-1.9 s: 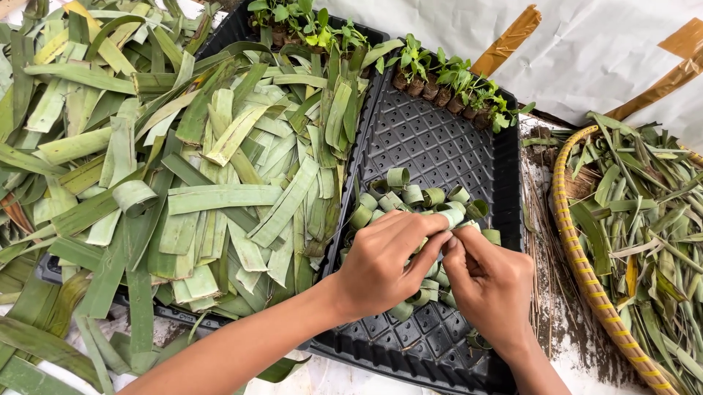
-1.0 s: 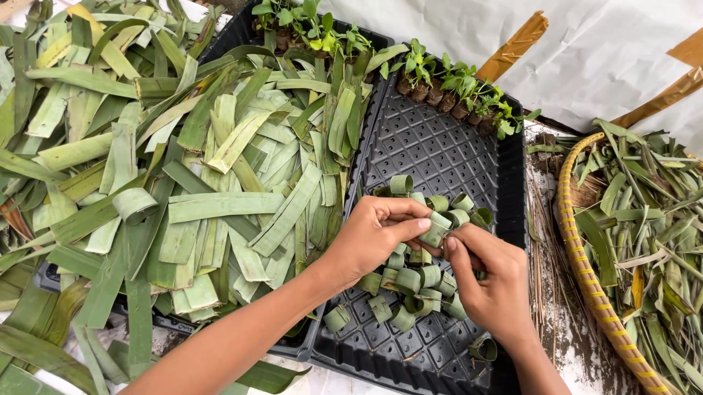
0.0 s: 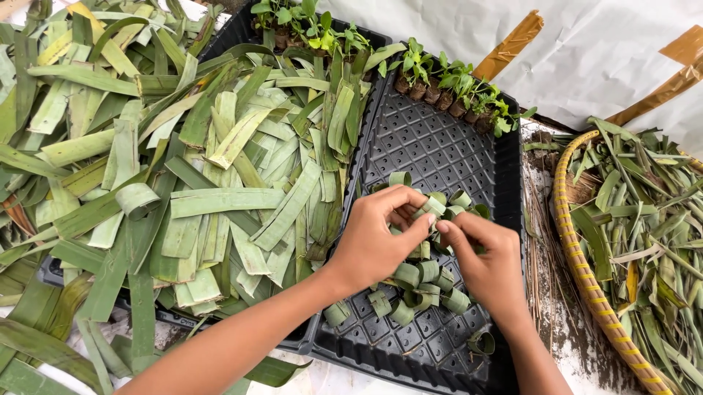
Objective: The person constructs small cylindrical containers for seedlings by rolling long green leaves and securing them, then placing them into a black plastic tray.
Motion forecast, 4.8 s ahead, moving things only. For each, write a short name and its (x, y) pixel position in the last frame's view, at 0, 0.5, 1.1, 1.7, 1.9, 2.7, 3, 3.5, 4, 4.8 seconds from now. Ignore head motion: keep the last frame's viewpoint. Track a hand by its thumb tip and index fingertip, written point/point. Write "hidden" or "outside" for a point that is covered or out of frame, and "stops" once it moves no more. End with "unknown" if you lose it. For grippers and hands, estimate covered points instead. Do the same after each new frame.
small rolled leaf ring: (432, 210) (439, 206) (434, 199) (417, 196) (419, 196) (443, 234) (446, 235) (399, 236) stops
left hand: (431, 218)/(435, 217) (433, 220)/(440, 217) (425, 211)/(421, 204) (398, 229)/(407, 212) (397, 232)/(408, 210) (439, 238)/(440, 216) (436, 233)/(436, 216) (414, 230)/(429, 226) (417, 236)/(425, 240) (277, 190)/(281, 180)
right hand: (438, 223)/(441, 250) (461, 212)/(456, 238) (441, 225)/(439, 239) (425, 225)/(428, 244) (424, 229)/(425, 247) (448, 254)/(438, 262) (446, 264)/(436, 267) (454, 265)/(453, 254) (475, 267)/(468, 268) (359, 194)/(358, 187)

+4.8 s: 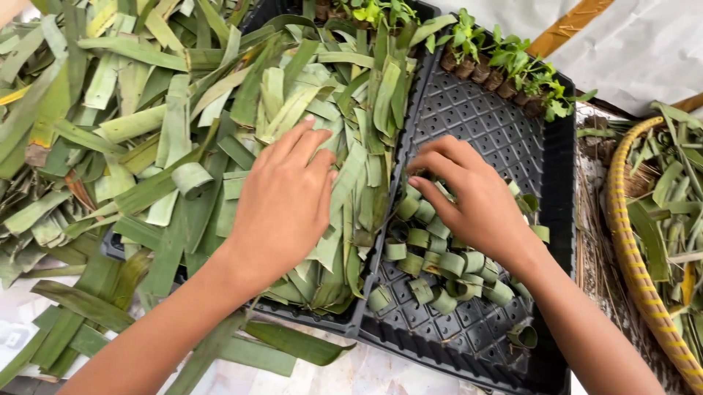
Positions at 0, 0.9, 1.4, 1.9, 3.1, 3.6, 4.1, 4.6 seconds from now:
green leaf strip with pale underside: hidden hidden (337, 150) (360, 159) (459, 198) (518, 227) (537, 247) (531, 232)
left hand: (331, 174)/(333, 164) (288, 157)/(286, 116) (280, 152)/(287, 119) (336, 166)/(342, 153) (421, 213)/(413, 221) (491, 258)/(493, 234) (531, 253)/(535, 250) (513, 237)/(523, 245)
right hand: (413, 180)/(412, 174) (337, 137)/(332, 117) (367, 129)/(366, 133) (392, 129)/(381, 143) (471, 211)/(467, 202) (541, 224)/(542, 218) (563, 230)/(550, 243) (557, 226)/(550, 217)

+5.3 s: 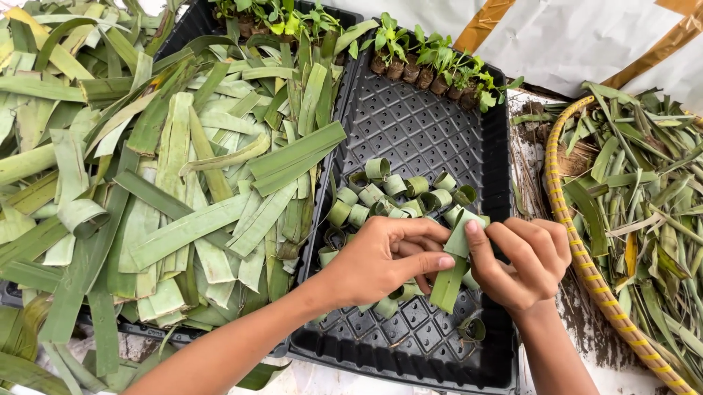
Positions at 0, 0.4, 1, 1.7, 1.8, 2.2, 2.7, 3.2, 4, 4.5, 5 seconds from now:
green leaf strip with pale underside: (459, 244) (449, 229) (430, 221) (439, 227) (445, 225) (449, 222) (441, 212) (440, 222) (427, 198) (434, 208) (421, 196)
left hand: (447, 260)/(460, 248) (435, 243)/(446, 243) (423, 215)/(439, 208) (431, 229)/(437, 211) (429, 224)/(431, 196) (444, 232)/(447, 228) (432, 221)/(436, 214) (432, 223)/(437, 224) (422, 214)/(422, 207) (432, 229)/(430, 221) (415, 209)/(424, 201)
right hand: (476, 218)/(469, 233) (475, 227)/(463, 203) (420, 255)/(423, 229) (443, 234)/(450, 240) (450, 230)/(456, 241) (452, 229)/(456, 243) (442, 259)/(448, 248) (445, 252)/(451, 258) (437, 220)/(440, 226) (445, 226)/(448, 238) (429, 216)/(430, 221)

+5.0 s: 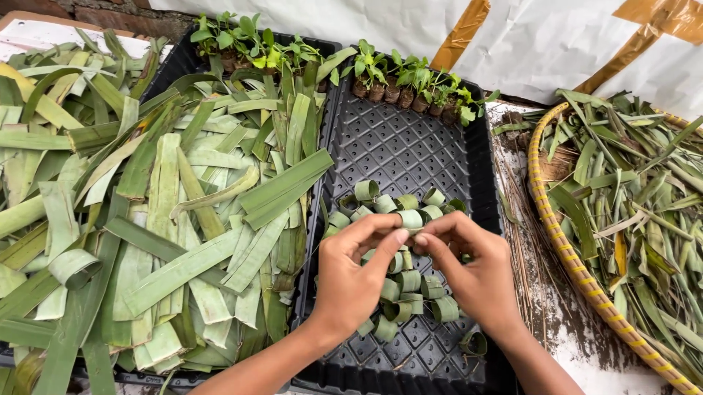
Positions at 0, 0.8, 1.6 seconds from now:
green leaf strip with pale underside: (410, 221) (416, 232) (413, 236)
right hand: (420, 240)/(421, 244) (422, 240)/(428, 252) (417, 243)/(428, 262)

